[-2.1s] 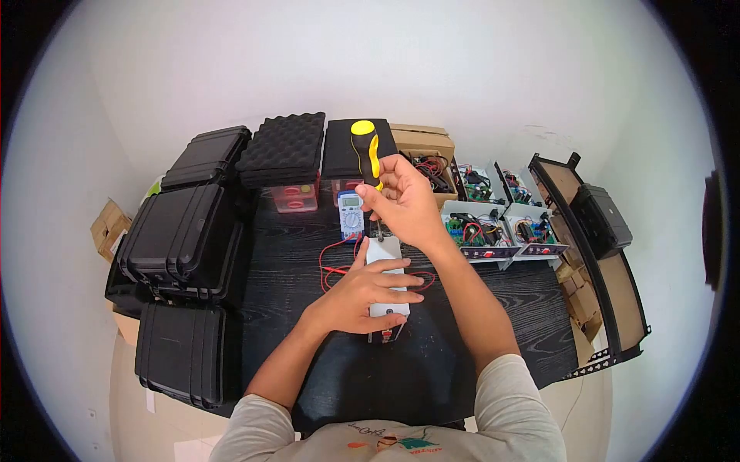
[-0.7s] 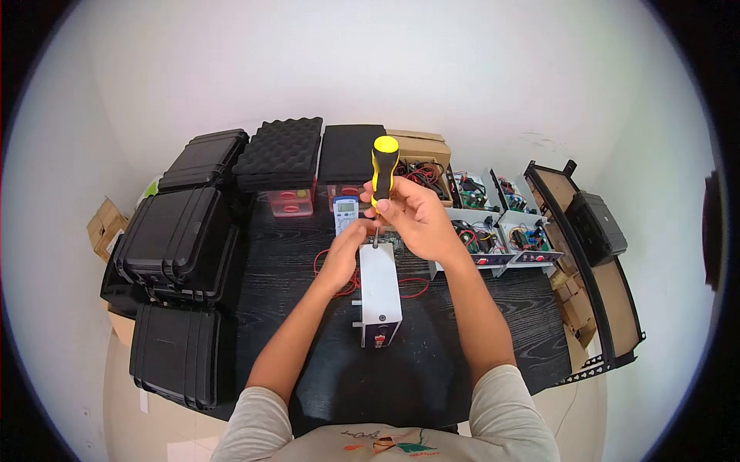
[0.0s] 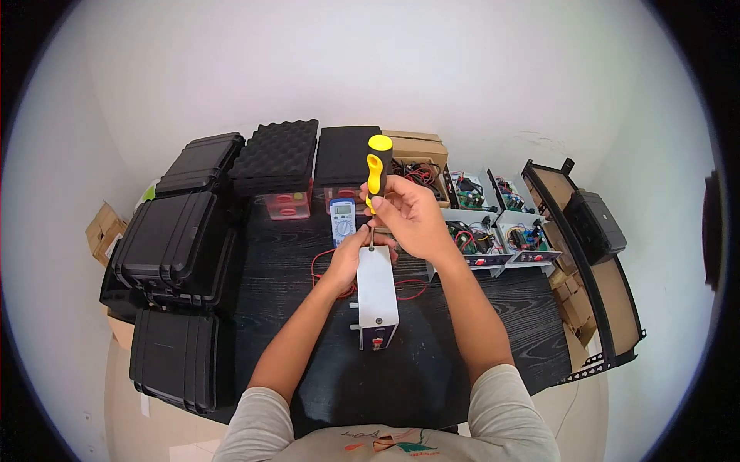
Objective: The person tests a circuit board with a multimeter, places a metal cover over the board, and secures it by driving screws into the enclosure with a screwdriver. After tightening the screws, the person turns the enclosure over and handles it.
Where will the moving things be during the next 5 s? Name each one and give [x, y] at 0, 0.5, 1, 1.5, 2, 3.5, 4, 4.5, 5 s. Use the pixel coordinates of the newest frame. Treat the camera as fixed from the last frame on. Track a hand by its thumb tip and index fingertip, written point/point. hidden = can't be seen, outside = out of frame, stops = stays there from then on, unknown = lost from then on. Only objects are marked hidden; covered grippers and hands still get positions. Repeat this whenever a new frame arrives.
yellow and black screwdriver: [376, 189] [364, 184] [399, 184] [439, 299] stops
white metal enclosure: [377, 296] [377, 296] [376, 297] [377, 296] [391, 293] [365, 332] [364, 333] [362, 333] [365, 310]
left hand: [363, 224]/[391, 240] [359, 307]/[380, 286] [368, 311]/[389, 291] [367, 311]/[390, 290] [391, 334]/[380, 255] [358, 366]/[399, 306] [377, 330]/[379, 284] [371, 316]/[380, 292] [356, 356]/[391, 320]
right hand: [364, 206]/[370, 192] [357, 194]/[363, 184] [398, 190]/[399, 175] [431, 301]/[436, 292] [415, 309]/[423, 281] [413, 311]/[409, 294] [379, 355]/[371, 300] [365, 365]/[338, 312] [382, 365]/[377, 271]

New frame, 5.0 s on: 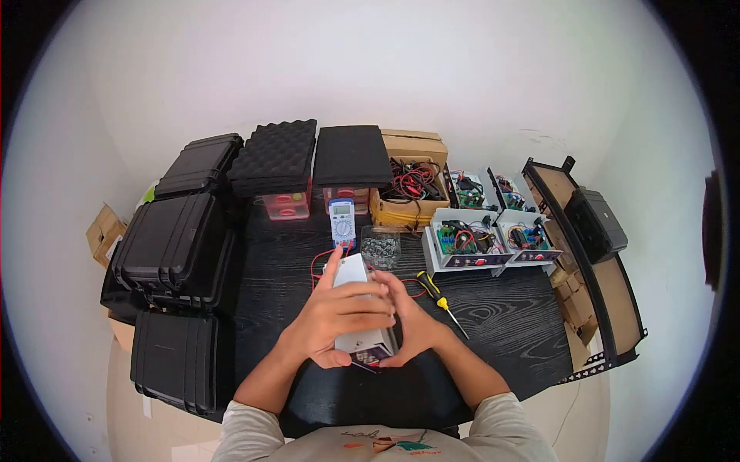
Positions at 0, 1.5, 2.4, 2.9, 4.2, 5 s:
small black screw: hidden hidden hidden [370, 231] [374, 327] [372, 327]
left hand: [353, 360]/[390, 322] [379, 337]/[390, 315] [379, 334]/[392, 314] [376, 345]/[391, 314] stops
right hand: [381, 367]/[376, 272] [384, 270]/[385, 242] [378, 245]/[377, 244] [377, 235]/[376, 230] [385, 334]/[384, 327] [384, 339]/[383, 327]

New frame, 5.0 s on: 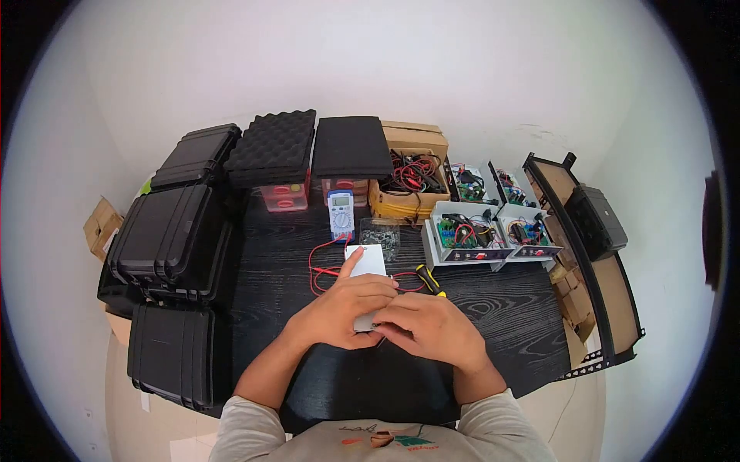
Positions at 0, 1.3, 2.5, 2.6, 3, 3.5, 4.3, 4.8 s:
small black screw: hidden hidden hidden hidden hidden [370, 216] [365, 247] [364, 247]
left hand: [374, 336]/[396, 307] [375, 335]/[395, 308] [377, 335]/[402, 296] [378, 333]/[400, 296] [379, 334]/[402, 296] [343, 239]/[365, 237] [351, 214]/[385, 233] [353, 215]/[381, 238]
right hand: [384, 334]/[383, 322] [378, 333]/[380, 319] [376, 229]/[377, 227] [376, 231]/[375, 229] [378, 232]/[376, 230] [371, 217]/[372, 212] [369, 246]/[363, 240] [370, 248]/[367, 240]

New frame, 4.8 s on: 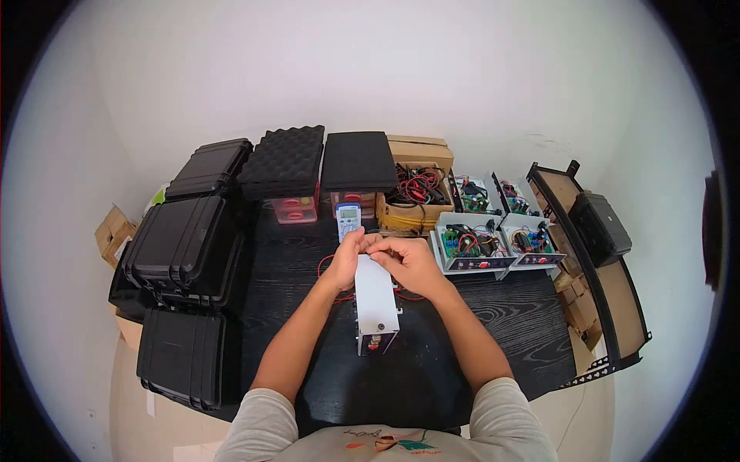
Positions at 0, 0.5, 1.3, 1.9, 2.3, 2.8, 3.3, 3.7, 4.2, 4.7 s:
yellow and black screwdriver: hidden hidden hidden [446, 302] [441, 296] [424, 206] [414, 205] [408, 198] [422, 200] [413, 197]
small black screw: [370, 255] [371, 256] [369, 256] [376, 256] [376, 256] [376, 256] [379, 256] stops
left hand: [360, 226]/[386, 247] [361, 226]/[391, 239] [362, 233]/[386, 244] [374, 251]/[388, 256] [376, 251]/[389, 256] [380, 252]/[392, 255] [380, 249]/[393, 257] [377, 240]/[393, 254] [387, 240]/[401, 256] [387, 240]/[400, 258]
right hand: [376, 256]/[372, 249] [377, 257]/[371, 250] [369, 262]/[374, 252] [425, 290]/[437, 284] [433, 291]/[437, 284] [438, 197]/[428, 175] [414, 208]/[410, 175] [397, 198]/[410, 175] [405, 201]/[411, 185] [396, 201]/[405, 187]

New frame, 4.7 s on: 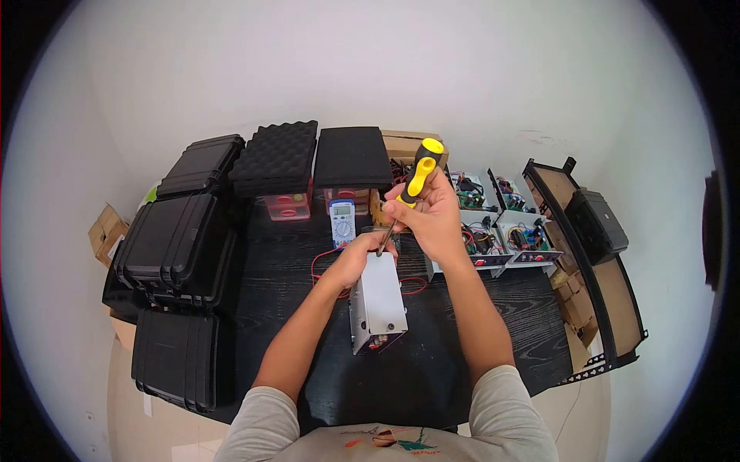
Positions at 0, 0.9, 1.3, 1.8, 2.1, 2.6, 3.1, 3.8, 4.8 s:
left hand: [381, 238]/[394, 256] [379, 238]/[395, 255] [376, 237]/[392, 254] [379, 232]/[393, 254] [378, 234]/[394, 254] [377, 235]/[395, 252] [379, 234]/[393, 254] [379, 235]/[394, 254] [396, 334]/[413, 313]

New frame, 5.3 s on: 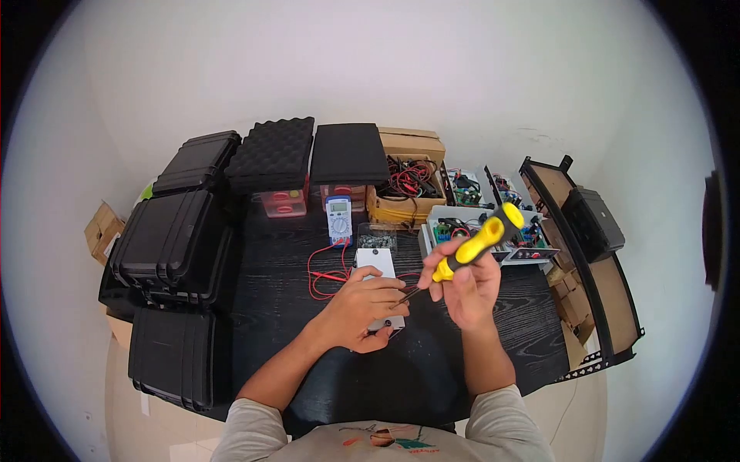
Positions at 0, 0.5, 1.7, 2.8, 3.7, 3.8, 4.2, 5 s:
yellow and black screwdriver: [454, 263] [455, 281] [450, 277] [443, 273] [450, 278] [447, 276] [453, 281] [441, 274]
right hand: [464, 272]/[442, 244] [458, 292]/[438, 264] [429, 299]/[434, 258] [423, 296]/[428, 254] [427, 295]/[434, 264] [432, 292]/[435, 259] [429, 300]/[445, 263] [429, 293]/[429, 261]

